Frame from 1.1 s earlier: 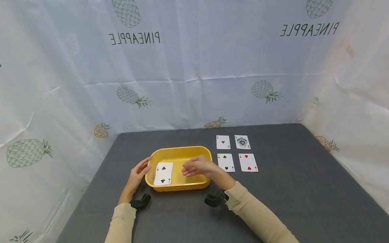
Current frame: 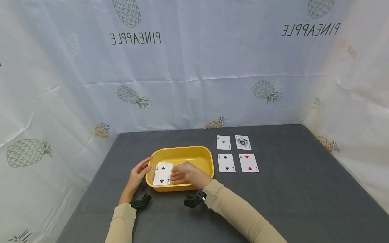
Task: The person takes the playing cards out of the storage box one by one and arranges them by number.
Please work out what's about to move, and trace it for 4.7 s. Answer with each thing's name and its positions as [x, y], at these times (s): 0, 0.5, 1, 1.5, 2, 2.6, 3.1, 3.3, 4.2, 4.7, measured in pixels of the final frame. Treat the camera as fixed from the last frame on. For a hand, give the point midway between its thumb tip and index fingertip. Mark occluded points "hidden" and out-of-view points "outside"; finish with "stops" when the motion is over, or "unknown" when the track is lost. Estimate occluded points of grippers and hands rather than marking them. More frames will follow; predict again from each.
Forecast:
two of clubs playing card: [163, 174] [163, 174] [161, 172] [164, 171] [169, 164] [200, 153] [238, 152] [251, 153] hidden hidden
right hand: [170, 173] [169, 174] [166, 173] [168, 171] [175, 166] [209, 155] [247, 154] [259, 155] unknown

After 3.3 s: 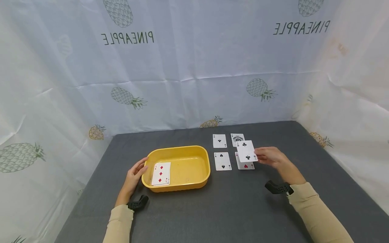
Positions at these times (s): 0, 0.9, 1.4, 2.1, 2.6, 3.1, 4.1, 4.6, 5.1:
two of clubs playing card: [246, 151] hidden hidden [268, 159] stops

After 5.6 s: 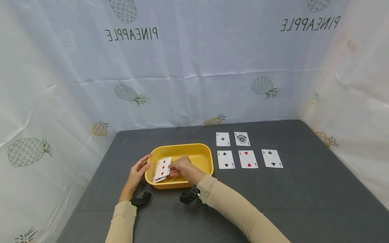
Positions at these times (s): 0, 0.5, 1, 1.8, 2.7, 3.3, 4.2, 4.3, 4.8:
three of diamonds playing card: [163, 168] [166, 168] [167, 165] [199, 164] [230, 182] [231, 190] stops
right hand: [168, 169] [171, 168] [173, 167] [206, 167] [237, 186] [239, 193] [240, 192] [239, 190] [221, 175]

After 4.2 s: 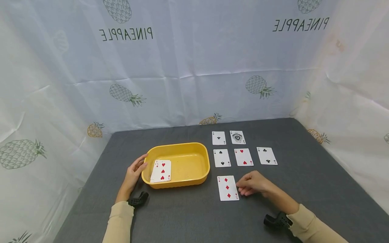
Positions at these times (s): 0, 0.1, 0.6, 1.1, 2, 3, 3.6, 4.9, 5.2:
three of hearts playing card: [163, 171] [163, 171] [163, 171] [163, 171] [163, 171] [158, 168] [160, 168] [193, 164] [206, 168]
right hand: [237, 189] [235, 187] [217, 173] [194, 164] [171, 167] [161, 169] [165, 169] [201, 163] [214, 168]

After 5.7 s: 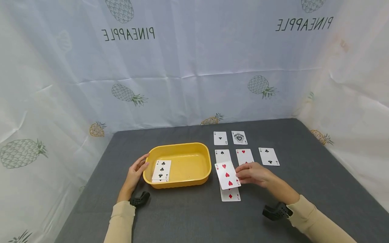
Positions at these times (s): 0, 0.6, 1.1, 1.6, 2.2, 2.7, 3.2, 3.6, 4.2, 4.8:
three of hearts playing card: [227, 175] [247, 181] [252, 183] stops
right hand: [235, 177] [257, 183] [262, 185] [264, 187] [266, 189] [264, 187] [241, 173] [219, 167] [185, 167] [171, 167]

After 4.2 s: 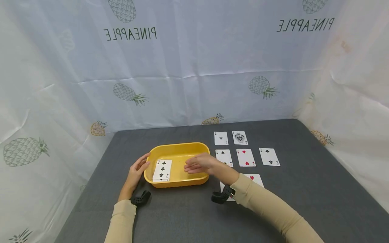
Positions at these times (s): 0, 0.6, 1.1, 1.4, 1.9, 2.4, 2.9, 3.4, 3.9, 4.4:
three of clubs playing card: [163, 169] [163, 169] [161, 169] [161, 168] [162, 167] [164, 166] [166, 163] [174, 162] [194, 162] [222, 167]
right hand: [185, 166] [172, 167] [169, 166] [169, 165] [166, 170] [167, 168] [170, 165] [180, 162] [201, 163] [230, 168]

